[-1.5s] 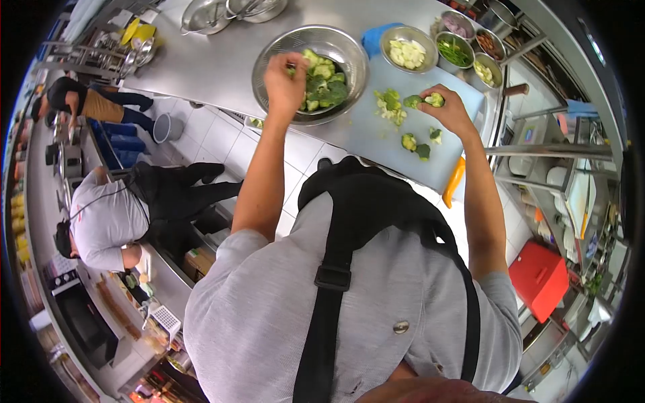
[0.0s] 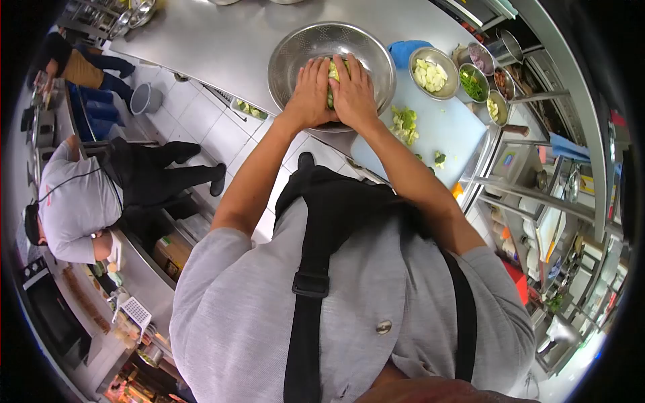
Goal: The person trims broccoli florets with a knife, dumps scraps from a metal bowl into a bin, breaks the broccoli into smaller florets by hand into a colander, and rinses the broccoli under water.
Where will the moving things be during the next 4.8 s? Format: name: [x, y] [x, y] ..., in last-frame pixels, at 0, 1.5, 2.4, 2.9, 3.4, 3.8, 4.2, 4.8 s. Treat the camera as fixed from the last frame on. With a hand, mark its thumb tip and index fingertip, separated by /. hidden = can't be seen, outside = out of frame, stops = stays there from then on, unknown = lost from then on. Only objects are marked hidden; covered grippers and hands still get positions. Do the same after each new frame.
small broccoli floret: hidden [403, 117] [281, 109] hidden hidden hidden hidden hidden
handful of broccoli florets: hidden [429, 132] [436, 137] [364, 101] hidden hidden hidden hidden
left hand: [342, 111]/[329, 60] [406, 109]/[409, 107] [281, 106]/[278, 94] [329, 107]/[313, 75] [321, 119]/[300, 68] [306, 112]/[301, 95] [318, 113]/[315, 95] [308, 110]/[293, 95]
right hand: [333, 81]/[336, 56] [422, 131]/[430, 128] [443, 130]/[434, 122] [364, 98]/[365, 92] [378, 75]/[367, 68] [356, 107]/[357, 80] [371, 123]/[375, 92] [366, 94]/[369, 89]

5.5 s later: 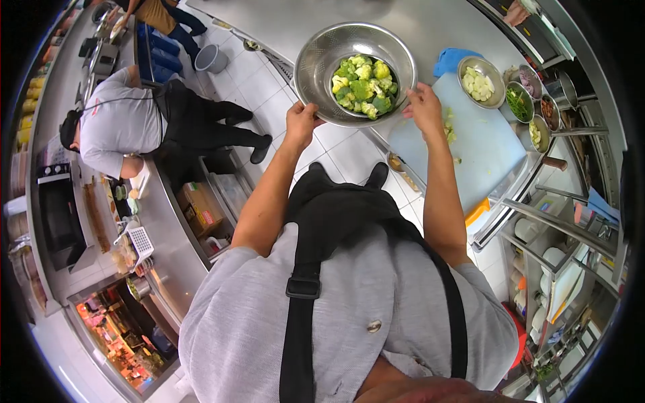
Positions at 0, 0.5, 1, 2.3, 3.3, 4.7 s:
large steel colander: [356, 75] [263, 126] [263, 132] [313, 126] [341, 117] [359, 105]
small metal bowl of broccoli florets: [364, 86] [271, 138] [269, 140] [307, 122] [344, 110] [355, 98]
left hand: [315, 105]/[318, 104] [231, 164]/[233, 162] [246, 168]/[247, 168] [298, 150]/[300, 149] [324, 134]/[325, 134] [324, 137]/[325, 137]
right hand: [406, 91]/[412, 86] [304, 135]/[308, 136] [280, 164]/[286, 149] [324, 138]/[328, 129] [342, 128]/[352, 119] [363, 115]/[371, 114]

